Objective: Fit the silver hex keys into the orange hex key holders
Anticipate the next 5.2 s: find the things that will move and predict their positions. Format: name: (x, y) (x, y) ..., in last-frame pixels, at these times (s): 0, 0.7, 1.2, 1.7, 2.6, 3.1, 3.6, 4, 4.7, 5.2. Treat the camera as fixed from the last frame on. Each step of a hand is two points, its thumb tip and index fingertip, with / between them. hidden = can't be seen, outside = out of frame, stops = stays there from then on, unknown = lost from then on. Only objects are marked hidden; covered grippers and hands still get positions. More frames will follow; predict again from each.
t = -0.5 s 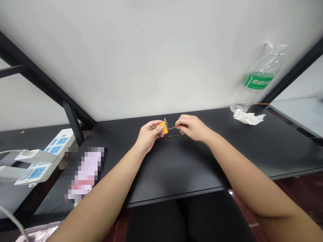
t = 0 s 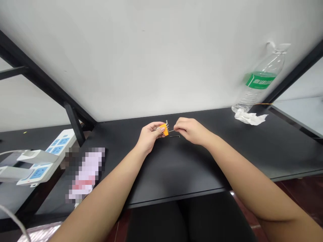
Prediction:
smallest silver hex key: (175, 136) hidden hidden hidden (177, 139) (171, 127) (171, 127) (172, 127) (169, 131) hidden
left hand: (166, 127)/(164, 124) (171, 132)/(168, 125) (168, 130)/(165, 124) (168, 130)/(165, 126) (166, 128)/(163, 124) (163, 126)/(161, 121) (164, 126)/(162, 122) (164, 127)/(162, 123) (166, 128)/(164, 124) (169, 130)/(167, 126)
right hand: (178, 129)/(175, 133) (173, 133)/(171, 136) (173, 132)/(170, 131) (174, 136)/(168, 120) (182, 136)/(181, 136) (179, 125)/(175, 126) (179, 125)/(175, 127) (178, 125)/(176, 129) (172, 131)/(169, 133) (178, 130)/(173, 130)

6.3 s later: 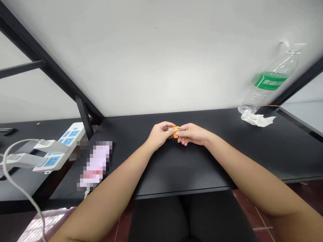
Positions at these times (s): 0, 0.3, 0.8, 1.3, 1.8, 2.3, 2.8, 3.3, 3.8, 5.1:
orange hex key holder: (176, 132) (177, 131) (178, 135) (178, 137) (176, 138) (176, 138) (177, 138) (175, 139) stops
left hand: (178, 130)/(176, 128) (180, 138)/(179, 127) (179, 140)/(178, 138) (180, 143)/(176, 141) (179, 144)/(175, 141) (179, 144)/(174, 142) (180, 145)/(176, 143) (178, 146)/(173, 144) (178, 145)/(175, 142) (176, 143)/(172, 141)
right hand: (176, 134)/(177, 137) (177, 133)/(178, 137) (176, 134)/(181, 140) (176, 137)/(185, 144) (186, 135)/(189, 137) (188, 131)/(189, 131) (181, 136)/(181, 133) (190, 136)/(189, 135) (190, 133)/(186, 129) (189, 134)/(186, 131)

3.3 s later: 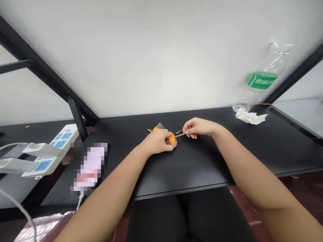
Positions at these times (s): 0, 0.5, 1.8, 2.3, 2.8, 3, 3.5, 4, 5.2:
orange hex key holder: (172, 139) (172, 138) (171, 137) (170, 134) (170, 136) (170, 135) (170, 136) (171, 133) (169, 131)
left hand: (175, 146)/(170, 144) (175, 145)/(172, 142) (173, 143)/(169, 141) (173, 140)/(169, 138) (171, 142)/(168, 140) (171, 142)/(167, 140) (172, 141)/(169, 139) (173, 140)/(170, 137) (172, 137)/(169, 135)
right hand: (187, 135)/(185, 134) (186, 132)/(183, 128) (186, 134)/(183, 131) (180, 133)/(178, 132) (184, 137)/(181, 135) (185, 134)/(184, 133) (185, 134)/(180, 131) (178, 139)/(177, 139) (184, 133)/(180, 131)

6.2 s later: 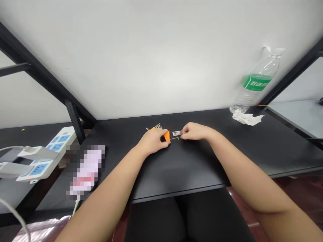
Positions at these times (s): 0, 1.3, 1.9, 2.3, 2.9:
right hand: (183, 139)/(186, 140) (185, 143)/(184, 144) (184, 136)/(181, 135) (175, 137)/(174, 138) (185, 139)/(188, 140)

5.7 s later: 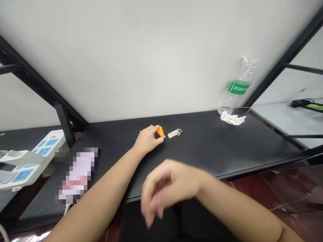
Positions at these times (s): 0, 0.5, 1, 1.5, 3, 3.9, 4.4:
largest silver hex key: (174, 131) (174, 131) (174, 131) (174, 131) (169, 124) (164, 126) (163, 125)
left hand: (163, 136)/(161, 130) (164, 136)/(162, 131) (163, 137)/(161, 132) (163, 138)/(161, 131) (163, 137)/(162, 130) (165, 139)/(165, 135) (164, 138)/(164, 133)

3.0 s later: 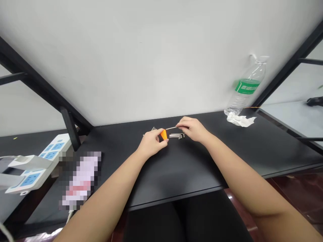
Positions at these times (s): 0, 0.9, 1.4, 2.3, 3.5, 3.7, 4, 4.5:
largest silver hex key: (172, 128) (168, 129) (166, 129) hidden (167, 129) (166, 129) (164, 128) (167, 130)
long silver hex key: (175, 134) (175, 134) (179, 131) (172, 134) (168, 132) (168, 131) hidden hidden
medium silver hex key: hidden (175, 135) (175, 135) hidden (177, 134) (183, 133) (172, 131) (172, 134)
left hand: (167, 140)/(166, 133) (169, 143)/(169, 138) (168, 142)/(168, 136) (170, 145)/(167, 144) (169, 142)/(168, 138) (168, 142)/(167, 137) (167, 140)/(166, 135) (169, 144)/(167, 141)
right hand: (180, 127)/(175, 129) (180, 130)/(176, 129) (185, 132)/(183, 131) (175, 136)/(170, 135) (184, 135)/(184, 136) (188, 135)/(187, 134) (180, 130)/(177, 131) (178, 132)/(173, 134)

